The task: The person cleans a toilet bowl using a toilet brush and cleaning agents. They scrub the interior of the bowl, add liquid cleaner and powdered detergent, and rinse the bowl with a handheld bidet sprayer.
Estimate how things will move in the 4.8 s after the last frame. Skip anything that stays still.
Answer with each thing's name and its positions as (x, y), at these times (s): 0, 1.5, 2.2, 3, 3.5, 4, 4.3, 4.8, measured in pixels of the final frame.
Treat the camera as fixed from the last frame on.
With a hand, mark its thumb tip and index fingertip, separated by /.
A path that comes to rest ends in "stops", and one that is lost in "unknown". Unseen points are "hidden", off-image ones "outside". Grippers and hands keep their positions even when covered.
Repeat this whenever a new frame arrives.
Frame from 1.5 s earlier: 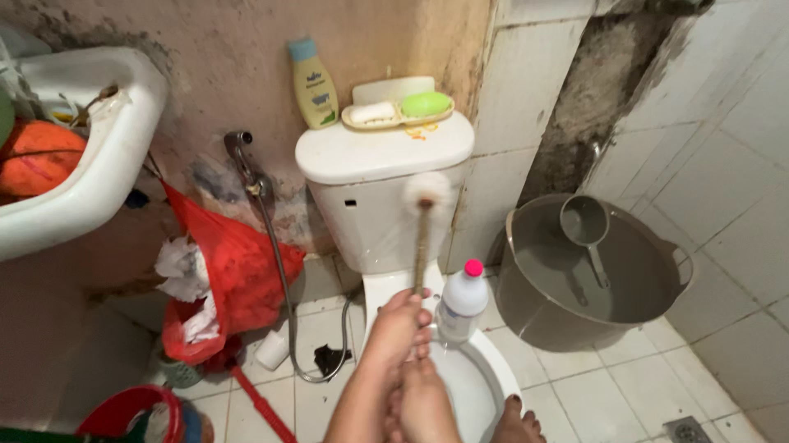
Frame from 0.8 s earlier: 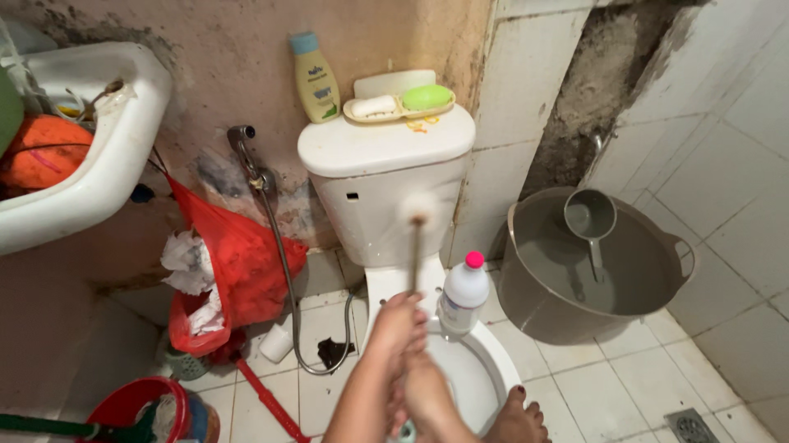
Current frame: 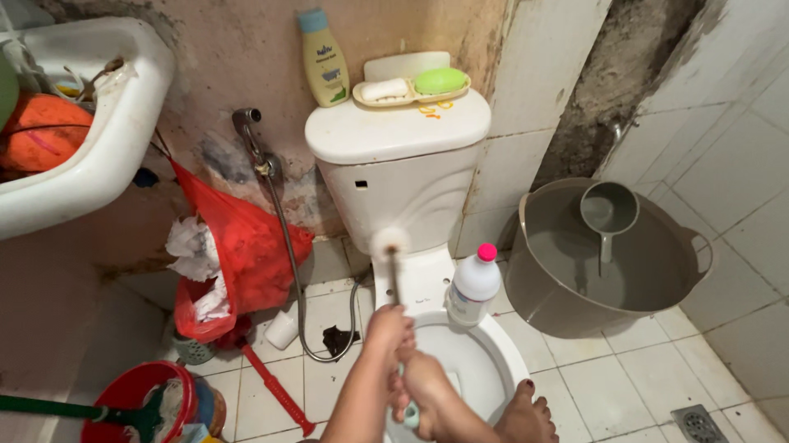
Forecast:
toilet brush with white bristles: (397, 298) (400, 261) (390, 244) (389, 235) (386, 261) (412, 228) (404, 273) (420, 231)
left hand: (400, 307)/(405, 307) (343, 319)/(343, 339) (318, 310)/(305, 325) (308, 287)/(289, 303) (327, 297)/(311, 316) (348, 275)/(331, 296) (360, 303)/(344, 322) (366, 274)/(351, 298)
right hand: (397, 351)/(394, 371) (349, 302)/(353, 313) (375, 261)/(364, 266) (377, 245)/(361, 244) (386, 267)/(367, 272) (408, 238)/(392, 244) (405, 278)/(389, 284) (426, 237)/(404, 249)

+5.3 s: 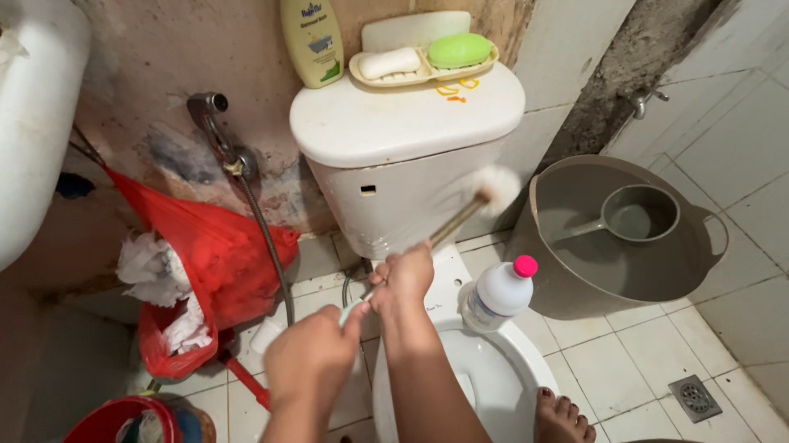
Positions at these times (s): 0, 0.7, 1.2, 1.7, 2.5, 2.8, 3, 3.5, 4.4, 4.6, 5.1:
toilet brush with white bristles: (432, 241) (382, 257) (349, 320) (339, 294) (320, 243) (317, 253) (318, 247) (344, 275) (528, 287) (586, 252) (477, 250)
left hand: (359, 310)/(335, 340) (280, 359)/(253, 378) (320, 401)/(323, 427) (355, 365)/(366, 366) (346, 338)/(333, 318) (344, 342)/(337, 324) (358, 348)/(346, 334) (417, 416)/(386, 387) outside/(561, 419) (589, 413)/(561, 390) (425, 395)/(422, 372)
right hand: (426, 243)/(406, 251) (370, 269)/(346, 284) (345, 329)/(326, 347) (340, 295)/(340, 308) (333, 246)/(330, 268) (323, 249)/(318, 272) (327, 253)/(323, 275) (357, 283)/(353, 309) (520, 278)/(515, 305) (556, 247)/(546, 272) (455, 242)/(433, 256)

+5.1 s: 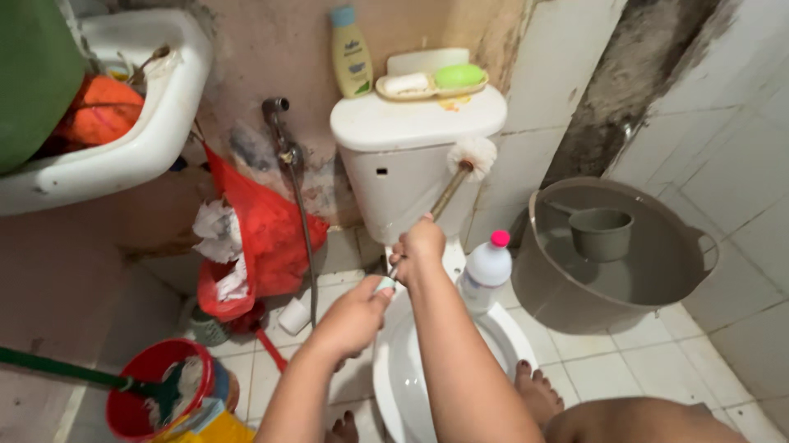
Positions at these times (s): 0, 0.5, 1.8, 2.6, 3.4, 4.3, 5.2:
toilet brush with white bristles: (436, 210) (272, 239) (415, 240) (479, 197) (420, 216) (392, 285) (397, 294)
left hand: (386, 288)/(390, 285) (269, 343)/(270, 333) (471, 330)/(462, 330) (462, 275)/(455, 279) (366, 296)/(362, 290) (367, 352)/(359, 353) (380, 345)/(393, 361)
right hand: (428, 214)/(412, 223) (274, 244)/(263, 261) (411, 245)/(414, 264) (469, 203)/(459, 220) (413, 218)/(390, 231) (385, 287)/(375, 301) (385, 321)/(407, 303)

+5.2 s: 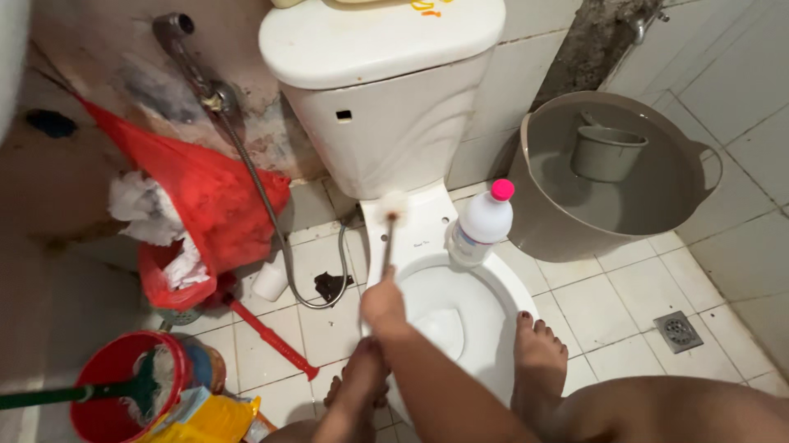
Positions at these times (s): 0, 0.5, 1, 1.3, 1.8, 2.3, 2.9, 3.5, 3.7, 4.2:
toilet brush with white bristles: (387, 262) (399, 298) (429, 362) (477, 363) (452, 386) (514, 401) (478, 361) (456, 351) (467, 353) (471, 363)
left hand: (374, 332)/(391, 345) (415, 375)/(441, 387) (462, 429)/outside outside (446, 419)/(473, 442) (442, 414)/(444, 420) (452, 422)/(459, 430) (462, 424)/(467, 434) (466, 426)/(471, 437) (462, 415)/(467, 426)
right hand: (376, 290)/(398, 265) (403, 331)/(409, 298) (445, 405)/(444, 423) (499, 399)/(497, 404) (465, 422)/(459, 396) (549, 427)/(515, 398) (511, 378)/(502, 372) (477, 360)/(479, 363) (496, 365)/(497, 366) (490, 368)/(494, 378)

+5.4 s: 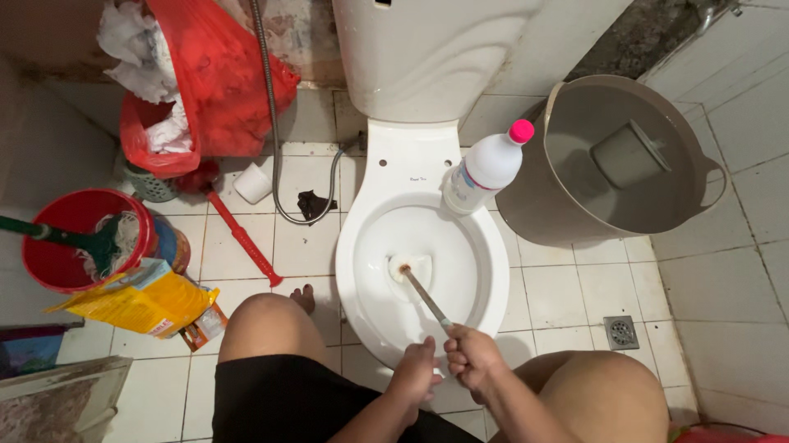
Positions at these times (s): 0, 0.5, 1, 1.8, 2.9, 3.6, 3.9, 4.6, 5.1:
white cleaner bottle with pink cap: (485, 169) (485, 169) (485, 169) (485, 169) (483, 170) (480, 250) (480, 281) (485, 253) (468, 222)
left hand: (430, 340)/(432, 352) (439, 330)/(419, 311) (445, 326)/(443, 324) (414, 300)/(389, 306) (358, 257)/(350, 261) (413, 267)/(421, 248) (426, 251)/(442, 216) (302, 268)/(288, 252) (306, 261)/(290, 254)
right hand: (451, 328)/(447, 328) (446, 349)/(441, 352) (434, 342)/(425, 343) (448, 349)/(450, 338) (456, 182)/(522, 180) (455, 288)/(492, 233) (470, 306)/(493, 234) (497, 245)/(475, 208) (472, 216)/(466, 194)

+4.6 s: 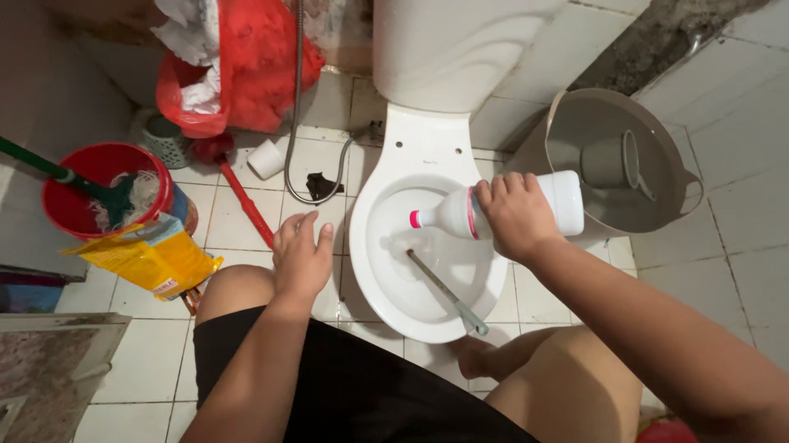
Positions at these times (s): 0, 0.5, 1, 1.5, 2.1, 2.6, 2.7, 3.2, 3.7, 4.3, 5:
white cleaner bottle with pink cap: (503, 209) (486, 192) (559, 207) (546, 277) (493, 242) (566, 248) (567, 237) (518, 147) (573, 176) (557, 259) (514, 215)
left hand: (327, 229)/(312, 215) (329, 223)/(312, 220) (336, 221)/(318, 219) (338, 220)/(319, 218) (336, 222)/(318, 221) (342, 219)/(326, 221) (343, 219)/(327, 222) (343, 216)/(329, 219) (341, 216)/(328, 222) (342, 219)/(328, 229) (341, 220)/(328, 231)
right hand: (506, 219)/(489, 185) (483, 197)/(479, 177) (545, 202)/(546, 189) (540, 287)/(529, 264) (491, 256)/(479, 229) (551, 254)/(549, 234) (555, 241)/(551, 222) (505, 153)/(505, 136) (556, 181)/(559, 164) (548, 267)/(540, 250) (502, 217)/(499, 204)

